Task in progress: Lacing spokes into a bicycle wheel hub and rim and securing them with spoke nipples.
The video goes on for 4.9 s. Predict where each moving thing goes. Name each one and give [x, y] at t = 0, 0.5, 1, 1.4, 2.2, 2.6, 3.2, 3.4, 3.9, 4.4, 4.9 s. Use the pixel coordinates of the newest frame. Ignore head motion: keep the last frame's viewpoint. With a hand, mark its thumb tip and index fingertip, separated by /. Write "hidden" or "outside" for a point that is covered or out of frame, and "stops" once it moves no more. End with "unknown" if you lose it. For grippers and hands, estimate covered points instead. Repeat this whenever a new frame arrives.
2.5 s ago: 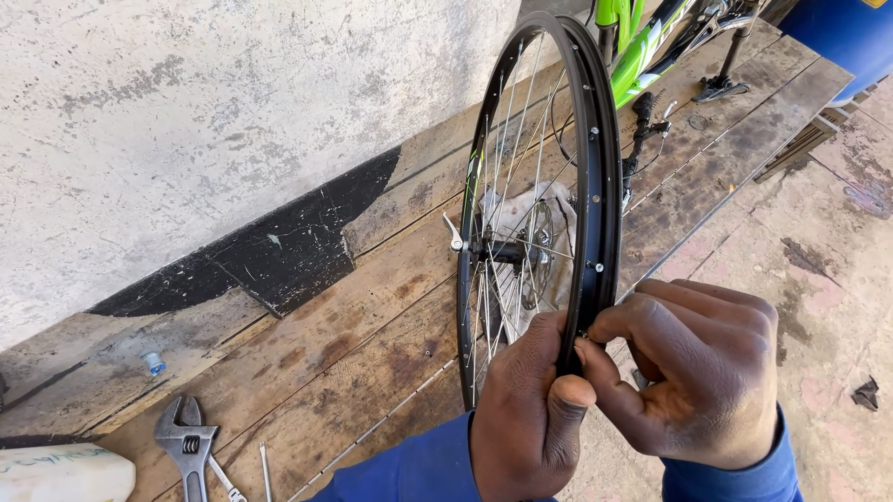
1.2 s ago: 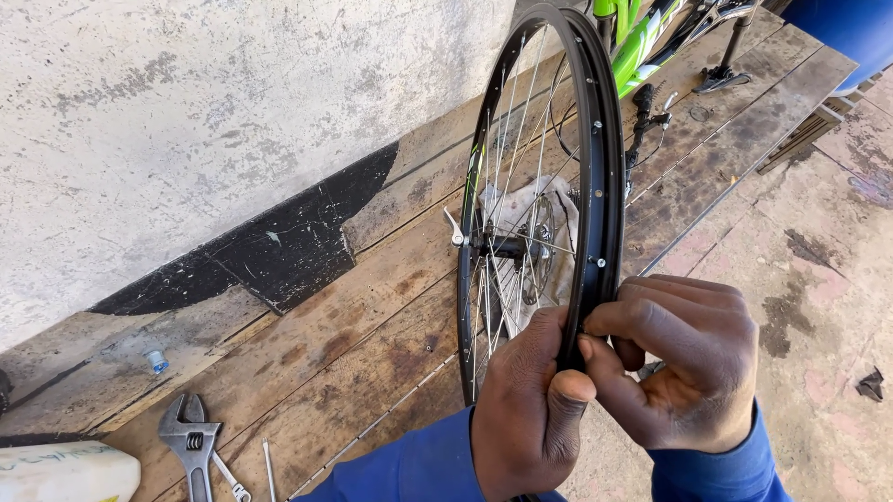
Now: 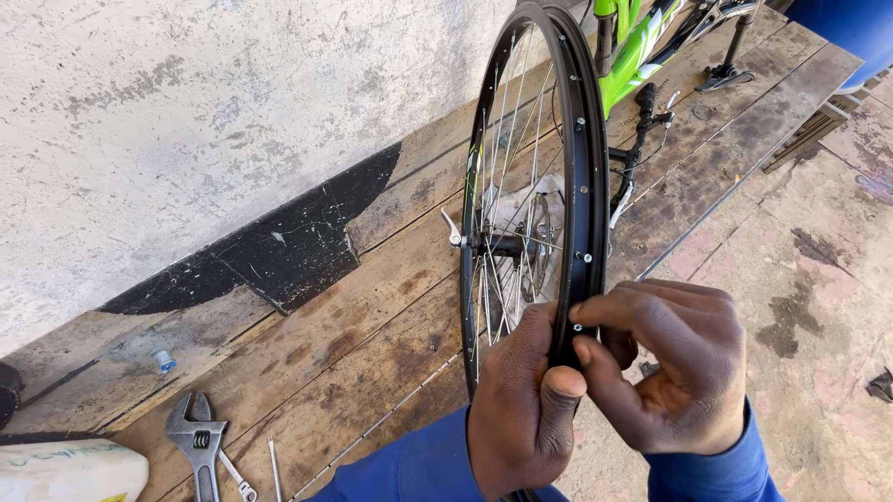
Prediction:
black bicycle wheel: [533, 226] [532, 224] [508, 233] [482, 245] [465, 246] [452, 258] [445, 273] [448, 296] [460, 338] [459, 334] [468, 331]
small silver spoke nipple: [576, 328] [559, 307] hidden hidden hidden hidden hidden hidden hidden hidden hidden
left hand: [570, 376]/[594, 312] [556, 334]/[571, 336] [474, 281]/[503, 290] [451, 277]/[467, 309] [471, 233]/[472, 205] [448, 301]/[431, 303] [447, 316]/[445, 314] [448, 327]/[456, 325] [450, 345]/[462, 314] [430, 323]/[442, 301] [392, 335]/[403, 318]
right hand: [565, 335]/[581, 321] [671, 441]/[633, 389] unknown

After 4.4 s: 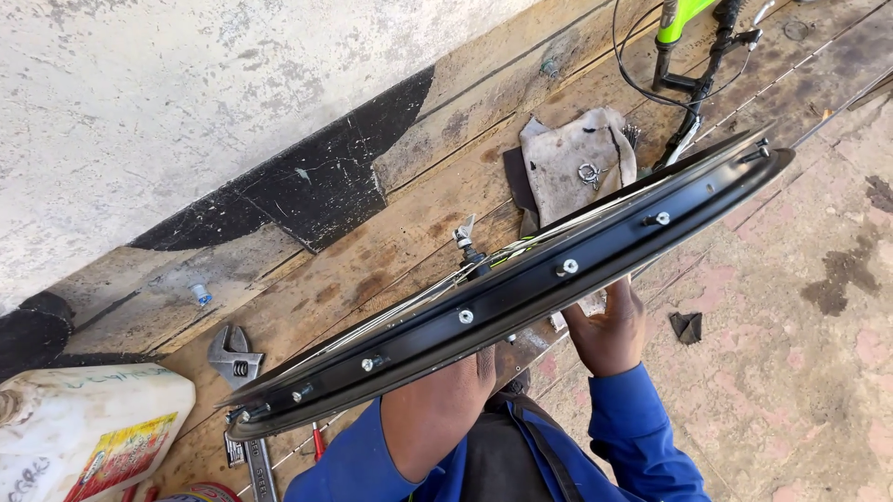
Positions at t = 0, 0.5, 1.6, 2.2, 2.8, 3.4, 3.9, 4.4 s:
black bicycle wheel: [502, 286] [509, 282] [513, 302] [485, 297] [483, 292] [439, 203] [427, 188] [411, 169]
left hand: [473, 273]/[487, 250] [429, 282]/[441, 264] [537, 313]/[550, 277] [487, 337]/[486, 307] [485, 307]/[488, 300] [468, 248]/[474, 254] [464, 248]/[459, 250] [423, 218]/[427, 228]
right hand: [561, 287]/[585, 273] [639, 281]/[624, 297] [649, 276]/[672, 319] [647, 294]/[648, 290] [622, 281]/[586, 275] [549, 247]/[511, 267] [487, 237]/[480, 230] [465, 229]/[452, 226]

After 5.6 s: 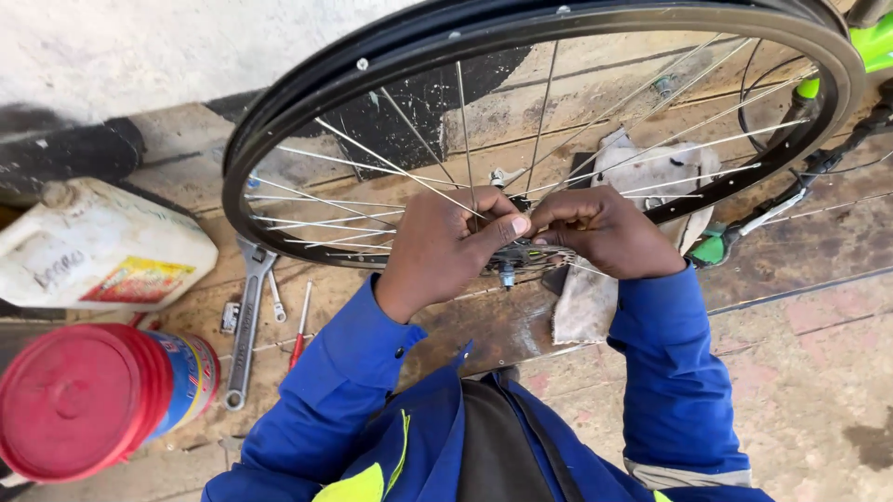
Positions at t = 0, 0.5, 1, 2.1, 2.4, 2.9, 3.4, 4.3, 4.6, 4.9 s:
black bicycle wheel: [530, 153] [515, 148] [516, 154] [523, 159] [518, 156] [508, 150] [510, 150] [520, 169] [516, 173] [479, 165]
thin metal spoke: hidden hidden hidden hidden hidden hidden [610, 124] [647, 148] [635, 158] [573, 150]
left hand: [516, 213]/[519, 225] [501, 207]/[504, 214] [500, 221]/[502, 229] [506, 218]/[509, 222] [501, 208]/[506, 212] [506, 194]/[497, 209] [520, 201]/[505, 218] [525, 230]/[521, 227] [525, 221]/[519, 221] [491, 226]/[475, 209]
right hand: [529, 233]/[517, 230] [523, 227]/[504, 229] [529, 237]/[508, 240] [542, 242]/[527, 240] [542, 241]/[536, 235] [585, 183]/[591, 190] [562, 183]/[559, 161] [536, 216]/[541, 212] [533, 219]/[533, 215] [527, 213]/[520, 218]

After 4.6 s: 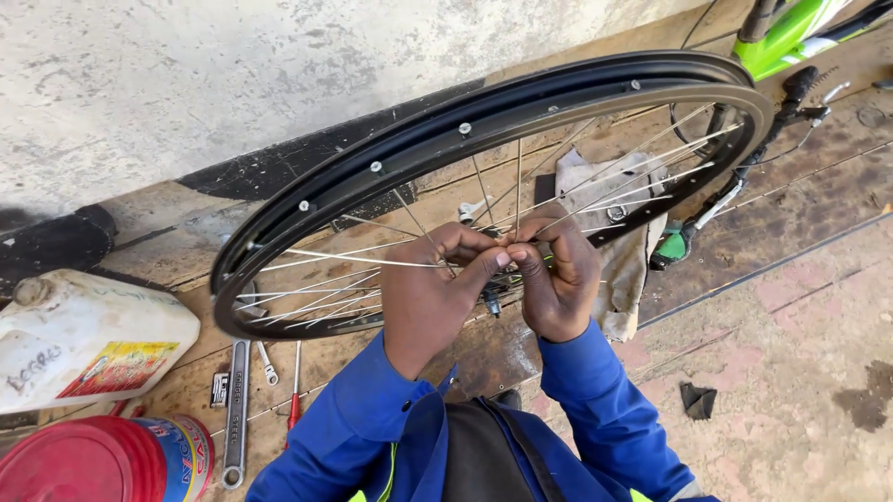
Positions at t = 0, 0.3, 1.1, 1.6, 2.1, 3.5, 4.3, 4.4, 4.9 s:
black bicycle wheel: [491, 206] [457, 204] [450, 189] [456, 189] [433, 197] [457, 201] [500, 208] [494, 213] [436, 205]
thin metal spoke: [593, 179] [538, 179] [552, 169] [625, 164] [602, 127] [652, 148] [592, 223] [584, 202] hidden
left hand: [507, 248]/[501, 249] [477, 257]/[459, 244] [523, 232]/[542, 211] [545, 208]/[555, 205] [535, 202]/[565, 181] [569, 212]/[602, 185] [570, 255]/[612, 239] [562, 248]/[601, 238] [498, 239]/[521, 247]
right hand: [514, 245]/[513, 241] [508, 241]/[501, 245] [514, 236]/[507, 223] [532, 225]/[521, 228] [604, 228]/[612, 227] [618, 258]/[614, 252] [795, 11]/[748, 51] [784, 49]/[748, 120] [675, 127]/[626, 170]

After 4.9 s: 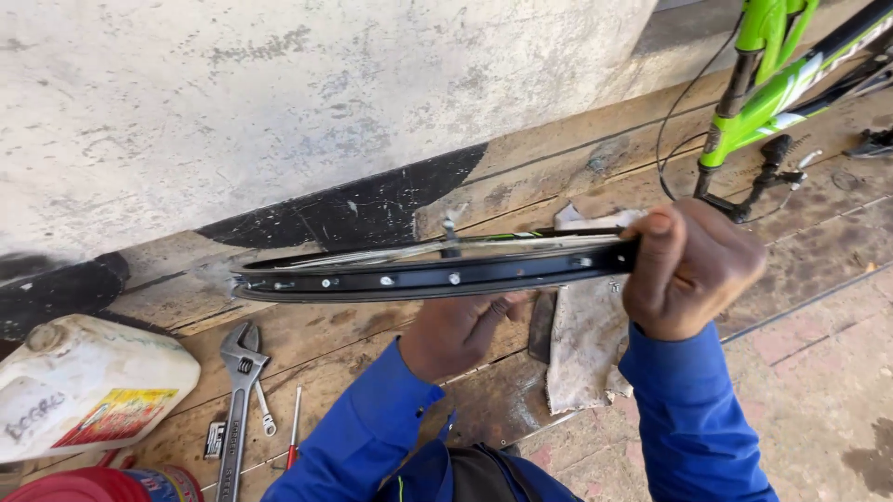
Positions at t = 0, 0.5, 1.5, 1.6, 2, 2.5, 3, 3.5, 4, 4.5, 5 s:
black bicycle wheel: [449, 268] [462, 283] [469, 352] [468, 351] [468, 335] [468, 326] [468, 336] [465, 339] [469, 335] [466, 339] [462, 348]
thin metal spoke: hidden hidden [622, 393] [619, 397] [613, 385] [606, 385] [610, 383] [605, 380] [606, 393] [600, 389] [569, 350]
left hand: [506, 299]/[527, 307] [517, 320]/[537, 310] [565, 389]/[593, 395] [569, 384]/[624, 381] [561, 373]/[597, 370] [561, 362]/[591, 372] [557, 358]/[590, 362] [555, 359]/[594, 365] [558, 365]/[593, 378] [556, 363]/[585, 387] [555, 360]/[579, 379]
right hand: [668, 214]/[625, 243] [737, 238]/[665, 249] [778, 285]/[685, 281] [779, 278]/[684, 279] [786, 274]/[688, 275] [791, 273]/[694, 273] [796, 280]/[697, 280] [792, 273]/[694, 275] [797, 274]/[696, 277] [793, 278]/[693, 281] [782, 286]/[686, 294]

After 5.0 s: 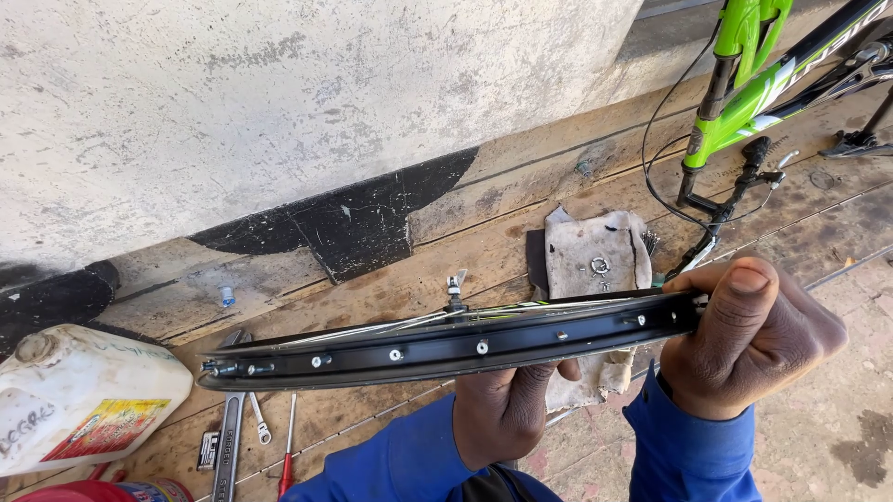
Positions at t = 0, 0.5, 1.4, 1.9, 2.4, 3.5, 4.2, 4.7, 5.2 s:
black bicycle wheel: [458, 340] [452, 321] [446, 344] [443, 339] [449, 354] [427, 368] stops
thin metal spoke: [561, 339] [548, 317] [527, 323] [528, 327] [538, 337] hidden hidden hidden hidden
left hand: [547, 349]/[571, 368] [543, 330]/[563, 316] [528, 326]/[551, 319] [527, 333]/[551, 332] [542, 340]/[561, 335] [548, 357]/[561, 347] [547, 355]/[563, 346] [548, 357]/[557, 341] [544, 356]/[556, 342]
right hand: [757, 267]/[670, 281] [756, 273]/[674, 275] [621, 400]/[612, 388] [617, 393]/[592, 379] [682, 414]/[674, 400] [606, 345]/[543, 335] [595, 354]/[540, 343] [576, 368]/[561, 349] [565, 365]/[558, 350]

